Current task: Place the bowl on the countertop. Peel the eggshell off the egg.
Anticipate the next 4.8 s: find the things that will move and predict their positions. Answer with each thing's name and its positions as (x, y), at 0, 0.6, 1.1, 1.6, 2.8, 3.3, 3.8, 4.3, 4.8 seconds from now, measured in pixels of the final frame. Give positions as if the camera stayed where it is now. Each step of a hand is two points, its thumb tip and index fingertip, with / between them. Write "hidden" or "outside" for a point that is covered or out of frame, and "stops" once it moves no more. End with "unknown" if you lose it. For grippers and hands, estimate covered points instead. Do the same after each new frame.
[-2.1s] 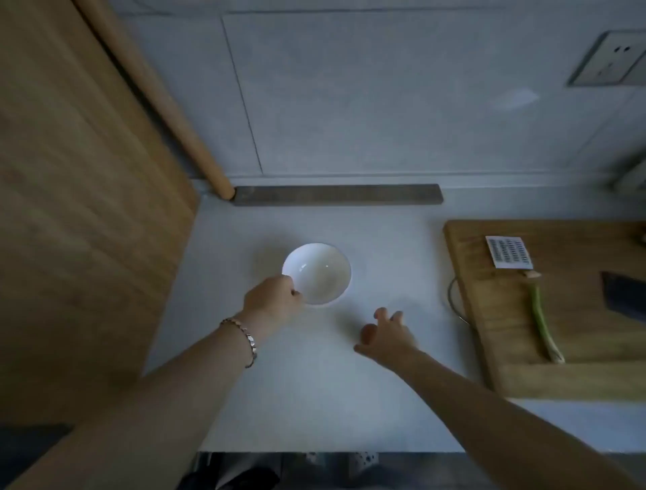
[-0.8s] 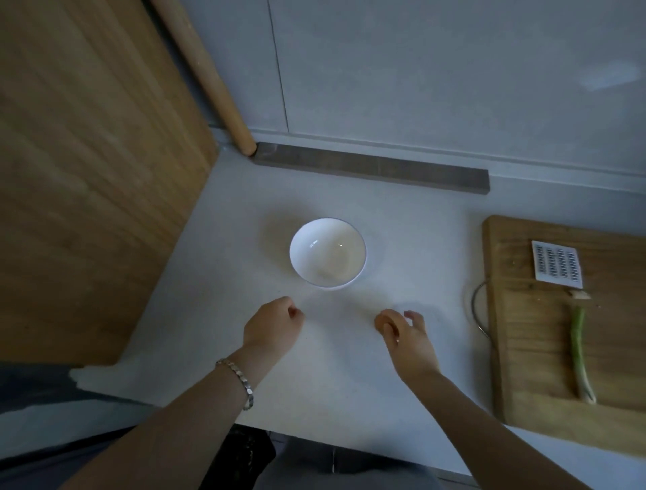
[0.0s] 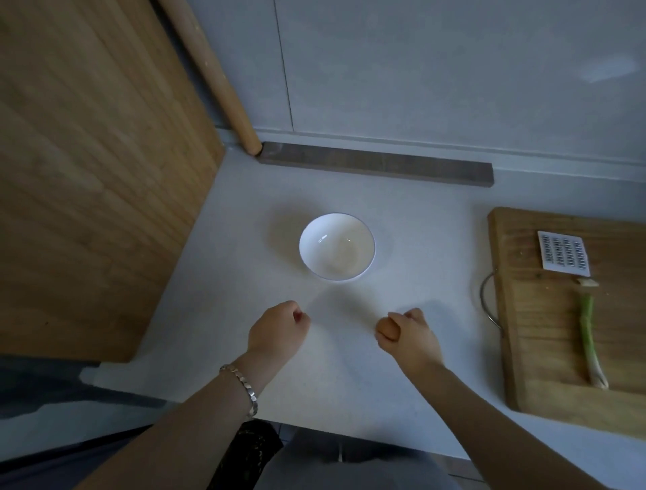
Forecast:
boiled egg: (389, 329) (380, 323) (393, 326) (392, 330) (397, 330) (388, 325) (360, 305) (362, 311) (370, 321)
left hand: (300, 313)/(298, 323) (298, 308)/(297, 319) (299, 304)/(297, 318) (301, 306)/(299, 318) (302, 312)/(299, 325) (306, 312)/(304, 324) (360, 301)/(358, 289) (366, 308)/(363, 295) (372, 316)/(372, 301)
right hand: (381, 332)/(390, 326) (375, 336)/(375, 313) (385, 337)/(390, 308) (388, 338)/(387, 330) (384, 332)/(388, 330) (375, 332)/(380, 315) (363, 319)/(361, 290) (378, 308)/(369, 300) (389, 305)/(380, 308)

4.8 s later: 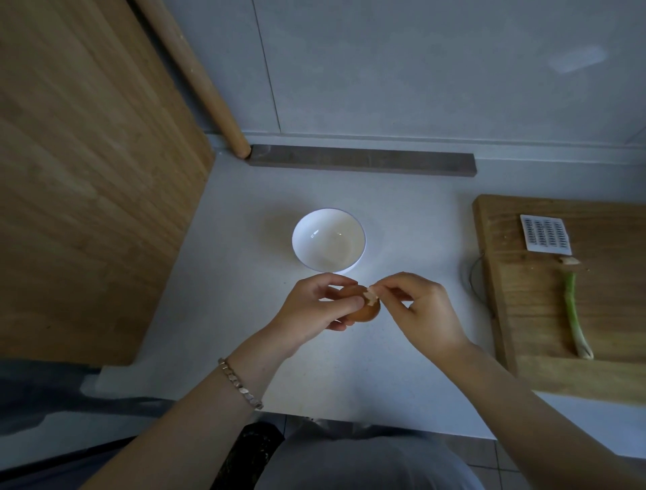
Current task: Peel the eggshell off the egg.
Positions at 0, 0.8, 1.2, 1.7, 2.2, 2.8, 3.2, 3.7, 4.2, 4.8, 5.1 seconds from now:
boiled egg: (361, 304) (352, 299) (355, 301) (355, 288) (355, 286) (356, 290) (352, 280) (350, 280) (348, 277) (349, 278) (355, 276)
left hand: (363, 299)/(362, 285) (359, 298)/(363, 278) (360, 293)/(362, 282) (354, 290)/(354, 268) (359, 295)/(356, 274) (359, 297)/(353, 278) (344, 278)/(340, 267) (345, 271)/(340, 268) (356, 276)/(346, 271) (359, 281)/(340, 272) (368, 285)/(347, 273)
right hand: (379, 289)/(370, 292) (360, 292)/(357, 289) (367, 288)/(354, 294) (374, 285)/(364, 284) (370, 272)/(356, 285) (381, 282)/(358, 299) (377, 287)/(359, 293) (365, 271)/(356, 278) (371, 276)/(362, 277) (366, 274)/(350, 290) (374, 279)/(357, 291)

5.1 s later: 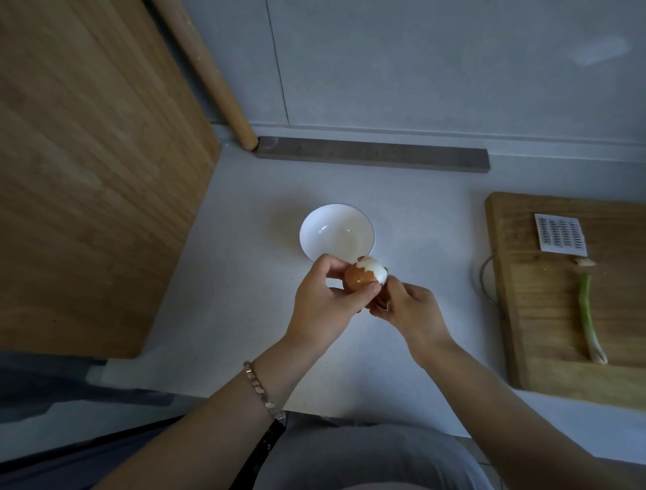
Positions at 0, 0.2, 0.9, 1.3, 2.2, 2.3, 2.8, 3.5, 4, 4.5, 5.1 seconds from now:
boiled egg: (365, 276) (363, 278) (364, 281) (365, 281) (368, 284) (367, 285) (354, 284) (354, 281) (359, 279) (361, 283) (355, 285)
handful of eggshell pieces: (382, 302) (381, 304) (383, 303) (386, 298) (391, 300) (389, 300) (386, 288) (377, 299) (383, 309) stops
left hand: (379, 286)/(357, 272) (378, 288)/(356, 273) (377, 291)/(356, 275) (365, 275)/(359, 273) (369, 281)/(360, 274) (368, 284)/(361, 273) (354, 280)/(346, 274) (365, 285)/(345, 269) (369, 286)/(350, 270) (371, 294)/(357, 271) (370, 290)/(355, 272)

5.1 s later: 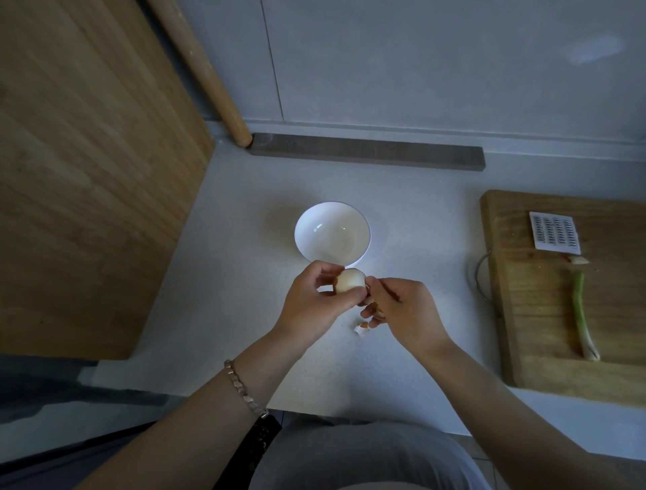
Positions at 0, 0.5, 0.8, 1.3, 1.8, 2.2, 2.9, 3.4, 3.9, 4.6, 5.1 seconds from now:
boiled egg: (350, 284) (354, 285) (349, 283) (348, 282) (349, 287) (334, 286) (134, 469) outside outside (153, 414) (296, 294)
handful of eggshell pieces: (374, 309) (376, 302) (386, 301) (390, 289) (387, 294) (371, 290) (207, 416) outside outside hidden hidden
left hand: (366, 290)/(350, 271) (361, 290)/(352, 274) (350, 281)/(355, 272) (348, 278)/(348, 276) (355, 277)/(343, 276) (330, 280)/(336, 274) (128, 456)/(128, 461) outside outside (152, 406)/(151, 402) (302, 284)/(290, 285)
right hand: (368, 280)/(355, 295) (379, 290)/(363, 289) (385, 281)/(371, 286) (361, 279)/(361, 269) (367, 285)/(360, 289) (363, 272)/(357, 281) (188, 429)/(198, 437) outside outside (157, 406)/(159, 395) (311, 283)/(304, 296)

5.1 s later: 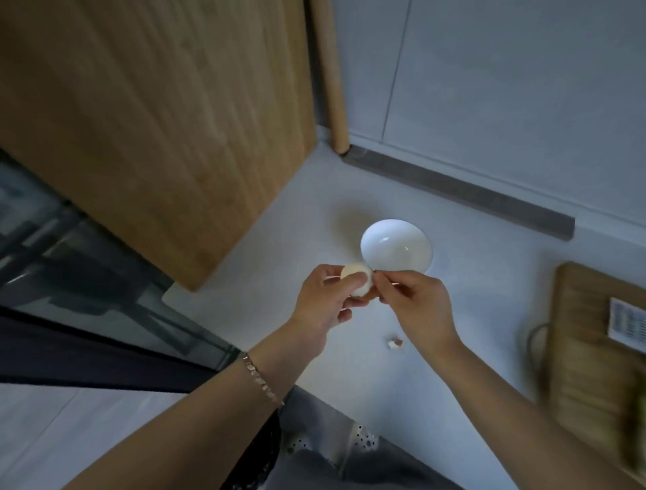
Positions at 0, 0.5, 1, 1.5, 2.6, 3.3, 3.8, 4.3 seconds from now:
boiled egg: (356, 280) (384, 276) (372, 278) (378, 280) (379, 283) (378, 286) (371, 277) (373, 278)
handful of eggshell pieces: hidden hidden hidden (404, 270) (403, 288) (401, 295) (417, 283) (394, 287)
left hand: (365, 273)/(353, 271) (390, 270)/(387, 266) (383, 273)/(372, 270) (375, 276)/(379, 268) (383, 280)/(388, 275) (381, 280)/(380, 277) (375, 276)/(378, 273) (380, 279)/(380, 275)
right hand: (374, 274)/(365, 281) (423, 273)/(413, 267) (391, 277)/(380, 276) (406, 272)/(395, 281) (407, 277)/(394, 284) (396, 279)/(387, 274) (422, 271)/(403, 282) (385, 276)/(377, 284)

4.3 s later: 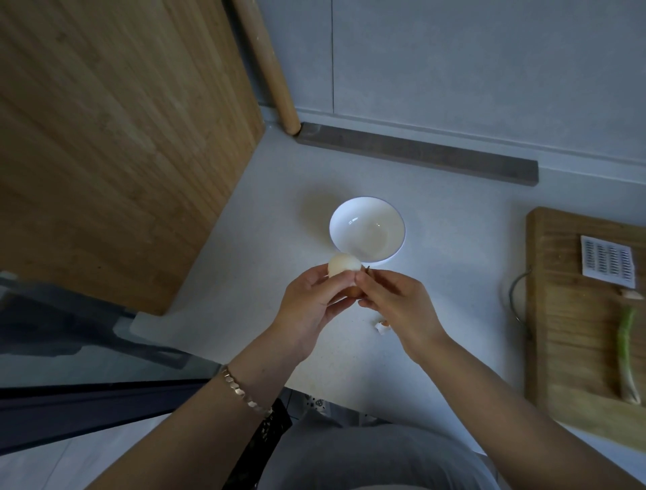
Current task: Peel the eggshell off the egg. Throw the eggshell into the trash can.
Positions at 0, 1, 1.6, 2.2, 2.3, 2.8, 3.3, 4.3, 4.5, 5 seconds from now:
boiled egg: (345, 271) (340, 271) (342, 269) (331, 260) (324, 258) (330, 263) (327, 262) outside outside outside
handful of eggshell pieces: (367, 278) (363, 282) (375, 273) (389, 275) (398, 279) (365, 274) (373, 279) (174, 474) outside outside
left hand: (351, 272)/(352, 265) (344, 272)/(341, 261) (340, 266)/(342, 265) (329, 259)/(335, 255) (324, 258)/(330, 252) (331, 266)/(334, 258) (324, 261)/(334, 258) outside outside outside
right hand: (356, 269)/(349, 278) (359, 270)/(350, 268) (370, 268)/(362, 269) (383, 266)/(382, 275) (397, 271)/(396, 281) (346, 267)/(346, 267) (367, 273)/(361, 280) (168, 481)/(169, 489) (177, 474)/(174, 460) (151, 485)/(151, 476)

